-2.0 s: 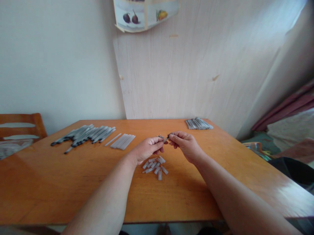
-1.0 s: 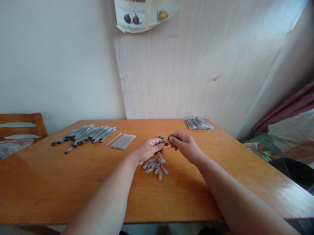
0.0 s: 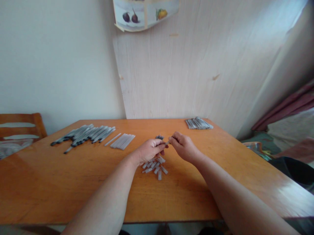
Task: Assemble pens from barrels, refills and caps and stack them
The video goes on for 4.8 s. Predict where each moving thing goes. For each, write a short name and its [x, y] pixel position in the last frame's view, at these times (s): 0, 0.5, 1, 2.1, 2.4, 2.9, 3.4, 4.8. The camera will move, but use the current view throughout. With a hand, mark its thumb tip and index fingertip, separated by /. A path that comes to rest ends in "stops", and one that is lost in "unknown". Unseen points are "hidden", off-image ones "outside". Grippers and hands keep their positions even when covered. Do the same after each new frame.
right hand: [170, 139]/[173, 144] [171, 138]/[169, 139] [169, 141]/[168, 140] [171, 137]/[175, 146] [172, 138]/[172, 143] [172, 136]/[174, 146] stops

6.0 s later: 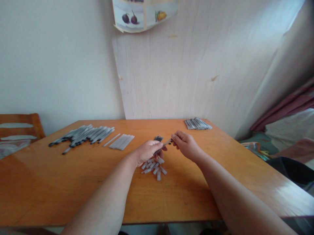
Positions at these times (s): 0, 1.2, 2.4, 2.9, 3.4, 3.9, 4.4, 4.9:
clear pen with black refill: [162, 147] [162, 146] [161, 147] [158, 141] [157, 137] [156, 137] [152, 133] [148, 132]
small black end plug: [172, 139] [173, 138] [172, 138] [165, 129] [161, 127] [160, 126] [153, 120] [139, 122]
translucent pen cap: [163, 171] [163, 171] [163, 171] [163, 171] [164, 171] [164, 168] [166, 154] [163, 148]
left hand: [165, 144]/[166, 151] [166, 147]/[165, 153] [167, 149]/[162, 152] [162, 142]/[160, 145] [160, 139]/[158, 143] [160, 139]/[157, 142] [155, 134]/[154, 136] [153, 131]/[152, 134]
right hand: [172, 136]/[174, 143] [173, 134]/[175, 141] [172, 135]/[174, 141] [171, 142]/[172, 145] [165, 170]/[167, 167] [167, 169]/[169, 166] [167, 156]/[169, 157] [164, 150]/[164, 150]

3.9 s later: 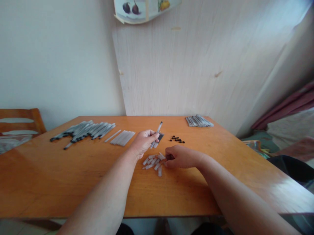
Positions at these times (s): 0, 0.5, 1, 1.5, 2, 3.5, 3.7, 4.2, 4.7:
clear pen with black refill: [157, 133] [153, 130] [150, 128] [151, 129] stops
small black end plug: [161, 122] [155, 116] [140, 118] [141, 120] [144, 121] [142, 123] [142, 123] [142, 123] [139, 124]
translucent pen cap: [165, 164] [167, 150] [165, 145] [165, 143] [166, 141] [167, 138] stops
left hand: [161, 135]/[158, 138] [157, 130]/[155, 133] [154, 128]/[153, 130] [156, 129]/[155, 131] [158, 130]/[157, 132] [159, 129]/[157, 133] [159, 129]/[158, 133] [158, 129]/[157, 132] [155, 129]/[154, 131]
right hand: [168, 165]/[170, 162] [168, 152]/[170, 153] [165, 146]/[165, 146] [164, 144]/[165, 145] [166, 143]/[167, 143] [166, 140]/[168, 142] [166, 140]/[168, 142] [166, 140]/[167, 141] [168, 139]/[168, 139]

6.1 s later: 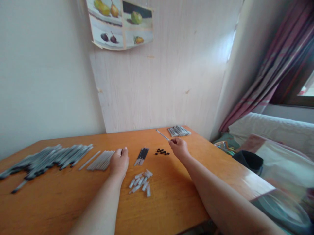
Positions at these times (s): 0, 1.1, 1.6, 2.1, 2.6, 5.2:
clear pen with black refill: [164, 136] [181, 129] [180, 129] [179, 129] [180, 129] hidden
right hand: [170, 141]/[171, 144] [182, 133]/[182, 134] [180, 132]/[180, 133] stops

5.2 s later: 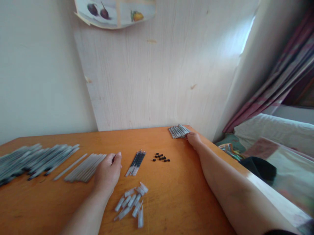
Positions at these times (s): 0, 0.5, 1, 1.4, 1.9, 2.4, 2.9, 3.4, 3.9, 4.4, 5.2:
left hand: [120, 154]/[119, 163] [120, 154]/[119, 164] [120, 154]/[120, 164] [120, 154]/[119, 163] [120, 154]/[120, 163] [120, 154]/[119, 164] [120, 154]/[119, 163] [121, 154]/[121, 162] [121, 155]/[122, 162] [120, 156]/[119, 152] [95, 163]/[95, 164]

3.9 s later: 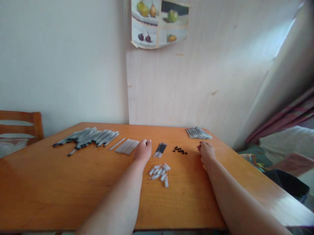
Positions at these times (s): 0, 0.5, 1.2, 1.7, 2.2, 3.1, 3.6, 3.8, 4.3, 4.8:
empty translucent pen barrel: hidden hidden [135, 145] [137, 147] [146, 145] [165, 148] [171, 140] stops
left hand: [150, 141]/[150, 147] [149, 142]/[147, 140] [133, 144]/[132, 145] [136, 148]/[134, 148] [144, 147]/[143, 147] [164, 145]/[163, 147] [155, 154]/[154, 152] [155, 154]/[153, 153] [152, 153]/[151, 153] [148, 152]/[148, 154]
right hand: [201, 143]/[200, 143] [198, 143]/[197, 145] [199, 142]/[198, 144] [199, 142]/[197, 144] [194, 141]/[191, 139] [174, 150]/[171, 151] [179, 145]/[176, 147] stops

